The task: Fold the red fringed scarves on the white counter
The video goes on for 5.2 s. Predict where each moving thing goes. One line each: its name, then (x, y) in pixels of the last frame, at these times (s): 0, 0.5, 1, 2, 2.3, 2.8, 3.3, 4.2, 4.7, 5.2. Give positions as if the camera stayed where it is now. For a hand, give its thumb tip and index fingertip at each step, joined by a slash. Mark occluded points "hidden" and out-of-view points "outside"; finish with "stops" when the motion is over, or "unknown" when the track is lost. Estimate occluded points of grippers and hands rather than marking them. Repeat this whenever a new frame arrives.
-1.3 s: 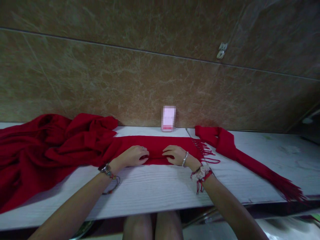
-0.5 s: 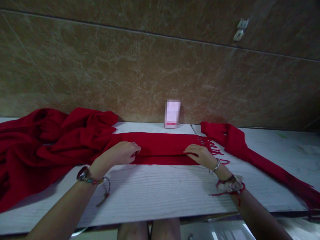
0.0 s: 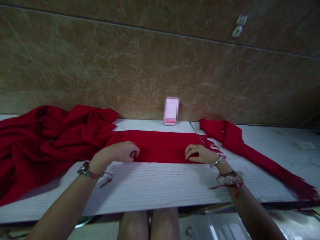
red fringed scarf: (153, 145) (152, 146) (159, 146) (161, 146) stops
left hand: (129, 155)/(133, 159) (128, 161)/(132, 163) (154, 158)/(157, 147) unknown
right hand: (187, 158)/(186, 161) (188, 162)/(186, 164) (193, 157)/(183, 155) (212, 161)/(204, 162) (215, 162)/(207, 162) (211, 157)/(207, 157) (210, 162)/(205, 162) (187, 152)/(182, 144) (199, 142)/(193, 138) unknown

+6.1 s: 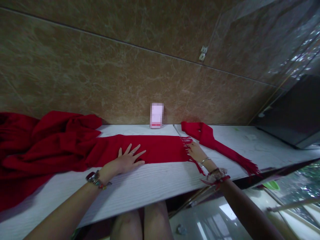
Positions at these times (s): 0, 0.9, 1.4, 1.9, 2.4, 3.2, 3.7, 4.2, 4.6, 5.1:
red fringed scarf: (151, 148) (151, 148) (151, 148) (151, 149) (152, 148) (138, 141) (155, 150) (157, 150) (154, 151) (142, 151)
right hand: (185, 148)/(180, 147) (193, 151)/(187, 149) unknown

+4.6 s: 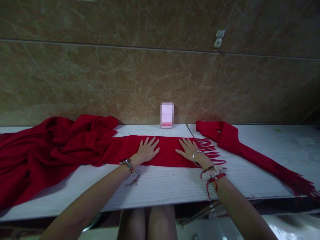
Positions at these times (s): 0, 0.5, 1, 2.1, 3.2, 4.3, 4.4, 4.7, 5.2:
red fringed scarf: (163, 151) (151, 150) (148, 150) (150, 152) (160, 151) (163, 148) (162, 147) (161, 142) (158, 140)
left hand: (158, 149)/(158, 140) (133, 151)/(136, 142) unknown
right hand: (175, 150)/(179, 141) (175, 150)/(179, 141) (183, 152)/(185, 142) (180, 148)/(182, 138) (193, 135)/(191, 135) (169, 159)/(164, 156) (169, 158)/(165, 156) (179, 153)/(170, 150) (188, 148)/(182, 149)

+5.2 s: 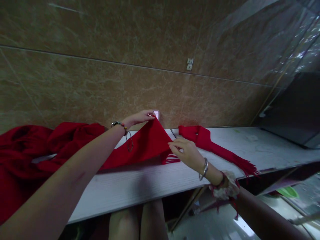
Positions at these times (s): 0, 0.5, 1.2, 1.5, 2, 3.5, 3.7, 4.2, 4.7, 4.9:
red fringed scarf: (146, 142) (141, 138) (140, 130) (163, 155) (142, 150) (137, 151) (133, 151) (143, 157) (133, 154) (133, 154)
left hand: (154, 120)/(154, 121) (154, 112)/(153, 113) (153, 102)/(152, 104) (179, 130)/(180, 132) (187, 137)/(188, 134) (173, 153)/(172, 147) (169, 154)/(169, 147) (143, 148)/(145, 144) (121, 150)/(126, 147) (127, 148)/(128, 143)
right hand: (171, 145)/(167, 147) (161, 134)/(163, 138) (154, 119)/(154, 120) (183, 144)/(184, 146) (199, 152)/(197, 149) (181, 153)/(180, 149) (178, 151)/(178, 147) (174, 146)/(173, 140) (151, 151)/(151, 140) (150, 151)/(149, 143)

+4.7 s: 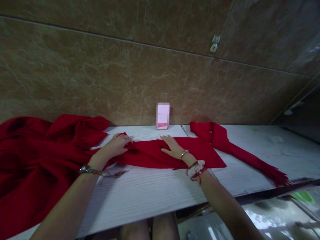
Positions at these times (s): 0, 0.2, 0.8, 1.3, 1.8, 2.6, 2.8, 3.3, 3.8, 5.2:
red fringed scarf: (140, 153) (140, 154) (130, 147) (142, 154) (144, 153) (145, 153) (145, 149) (147, 147) stops
left hand: (127, 149)/(132, 145) (134, 146)/(135, 140) (109, 131)/(115, 126) (126, 156)/(137, 152) (130, 160)/(136, 163) (134, 171)/(138, 170) (140, 171)/(142, 169) (146, 166)/(146, 162) (146, 160)/(147, 159) (143, 162)/(146, 165)
right hand: (160, 151)/(160, 138) (160, 150)/(158, 140) (157, 155)/(153, 154) (156, 169)/(151, 164) (156, 164)/(156, 167) (157, 170)/(157, 170) (159, 173)/(155, 169) (160, 160)/(155, 160) (159, 162)/(158, 160) (161, 155)/(158, 156)

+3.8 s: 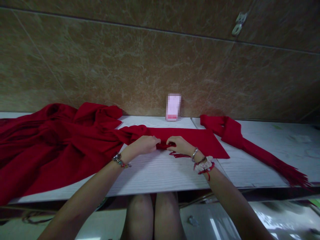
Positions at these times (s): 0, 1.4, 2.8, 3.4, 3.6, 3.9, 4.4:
red fringed scarf: (159, 135) (159, 137) (152, 136) (159, 139) (159, 140) (162, 144) (164, 146)
left hand: (155, 146)/(157, 146) (153, 148)/(155, 150) (152, 152)/(158, 155) (159, 146)/(157, 137) (156, 149)/(153, 137) (157, 146)/(158, 139) (162, 135)/(163, 130)
right hand: (168, 149)/(166, 147) (169, 143)/(167, 144) (158, 127)/(157, 126) (163, 129)/(162, 128) (165, 129)/(164, 127) (165, 134)/(164, 127) (165, 137)/(165, 130)

